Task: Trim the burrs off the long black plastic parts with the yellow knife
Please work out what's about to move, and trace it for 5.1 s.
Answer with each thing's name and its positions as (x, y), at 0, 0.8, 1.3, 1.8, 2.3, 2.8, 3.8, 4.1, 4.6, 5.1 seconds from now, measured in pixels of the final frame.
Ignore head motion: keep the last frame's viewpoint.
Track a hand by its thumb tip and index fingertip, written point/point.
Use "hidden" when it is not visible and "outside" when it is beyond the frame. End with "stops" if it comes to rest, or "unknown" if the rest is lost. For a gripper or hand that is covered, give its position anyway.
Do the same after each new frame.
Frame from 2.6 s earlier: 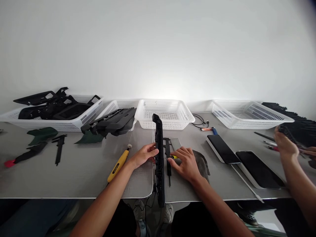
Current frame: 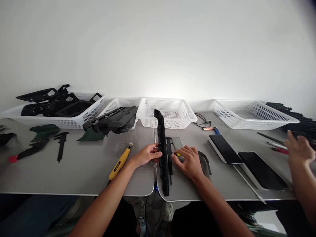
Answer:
long black plastic part: (163, 150) (161, 147) (162, 145) (162, 145) (162, 144) (162, 143) (163, 143) (162, 142) stops
left hand: (164, 154)/(166, 149) (164, 151)/(164, 147) (164, 153)/(165, 147) (164, 154)/(164, 145) (164, 152)/(165, 146) (164, 153)/(166, 146) (165, 156)/(165, 146) (164, 154)/(165, 143) (163, 152)/(165, 143) (162, 150)/(166, 146)

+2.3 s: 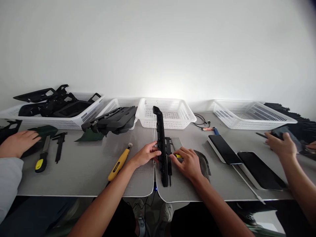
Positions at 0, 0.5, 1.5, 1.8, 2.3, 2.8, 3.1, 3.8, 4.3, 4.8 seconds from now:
long black plastic part: (161, 144) (162, 143) (163, 143) (162, 142) (161, 141) (161, 140) (162, 138) stops
yellow and black knife: (178, 157) (178, 157) (178, 158) (177, 158) (177, 159) (177, 158) (177, 158) (175, 163) (178, 156) (177, 158)
left hand: (164, 153)/(165, 147) (163, 154)/(166, 146) (165, 157)/(165, 147) (164, 154)/(164, 144) (163, 152)/(165, 143) (162, 151)/(166, 147) (161, 148)/(165, 145) (158, 143)/(159, 137) (162, 148)/(163, 141) (162, 148)/(163, 144)
right hand: (171, 154)/(174, 157) (170, 154)/(173, 157) (170, 156)/(173, 157) (169, 157)/(172, 158) (169, 157)/(172, 158) (170, 156)/(172, 157) (170, 157)/(172, 158) (166, 164)/(170, 163) (171, 155)/(173, 155) (170, 156)/(173, 156)

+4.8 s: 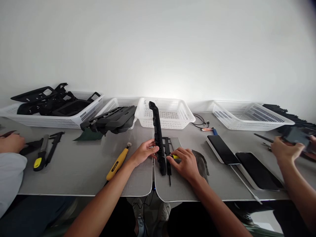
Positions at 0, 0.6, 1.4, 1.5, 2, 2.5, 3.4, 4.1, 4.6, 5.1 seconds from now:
long black plastic part: (159, 136) (147, 129) (156, 138) (156, 137) (150, 133) (162, 143) stops
left hand: (161, 148)/(162, 143) (152, 138)/(152, 136) (162, 150)/(161, 143) (161, 148)/(159, 142) (156, 143)/(155, 138) (163, 154)/(165, 150) stops
right hand: (168, 156)/(171, 156) (166, 160)/(170, 159) (167, 157)/(171, 157) (167, 157)/(171, 157) (166, 162)/(169, 161) (168, 159)/(169, 159) (168, 158)/(170, 158) (169, 158)/(171, 158) (168, 159)/(172, 161) (170, 155)/(172, 157)

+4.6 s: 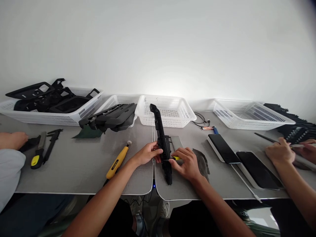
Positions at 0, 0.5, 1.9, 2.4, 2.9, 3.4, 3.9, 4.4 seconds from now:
long black plastic part: (162, 142) (163, 143) (166, 147) (167, 153) (166, 160) (168, 165) (166, 164) (165, 162)
yellow and black knife: (176, 159) (178, 156) (178, 156) (180, 154) (181, 153) (180, 155) stops
left hand: (165, 151)/(164, 150) (166, 152)/(164, 150) (167, 155)/(168, 154) (167, 162)/(169, 153) (168, 161)/(170, 157) (169, 159)/(166, 156) stops
right hand: (169, 158)/(172, 159) (171, 154)/(173, 156) (171, 155)/(175, 158) (173, 150)/(176, 155) (174, 151)/(176, 155) (173, 152)/(175, 155) stops

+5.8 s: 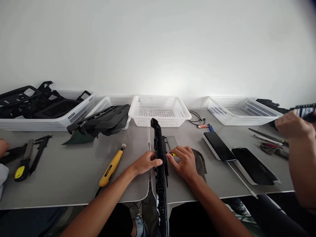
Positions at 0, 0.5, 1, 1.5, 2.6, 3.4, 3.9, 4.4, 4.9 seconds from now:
long black plastic part: (160, 172) (159, 175) (161, 181) (159, 177) (153, 183) (150, 183) stops
yellow and black knife: (174, 155) (176, 151) (173, 152) (172, 156) (168, 161) (169, 169) (170, 178) (170, 177) (172, 174)
left hand: (164, 162)/(159, 164) (163, 155)/(166, 150) (168, 163)/(167, 151) (163, 156)/(162, 145) (161, 157)/(160, 148) (156, 158)/(155, 151) (151, 160)/(150, 154) (150, 161)/(150, 157) (152, 162)/(154, 156)
right hand: (167, 153)/(169, 156) (174, 149)/(170, 152) (169, 151)/(168, 154) (167, 155)/(167, 155) (164, 159)/(163, 161) (168, 171)/(165, 166) (172, 185)/(165, 173) (171, 183)/(166, 170) (171, 179)/(168, 166)

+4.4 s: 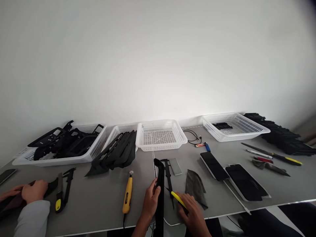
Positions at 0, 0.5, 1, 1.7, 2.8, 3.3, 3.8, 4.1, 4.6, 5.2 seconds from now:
long black plastic part: (160, 204) (159, 204) (159, 191) (160, 205) (160, 205) (161, 205) stops
yellow and black knife: (177, 198) (178, 195) (177, 190) (178, 195) (178, 195) (174, 194) stops
left hand: (159, 185)/(159, 180) (161, 187)/(162, 180) (160, 184)/(161, 178) (163, 182)/(164, 186) (161, 184)/(159, 176) (161, 184)/(160, 176) (159, 183)/(156, 174) (159, 183)/(157, 175) (160, 184)/(157, 175) (160, 183)/(161, 178)
right hand: (179, 204)/(174, 192) (178, 200)/(175, 189) (176, 196)/(173, 185) (178, 200)/(174, 189) (178, 199)/(173, 190) (175, 200)/(170, 189) stops

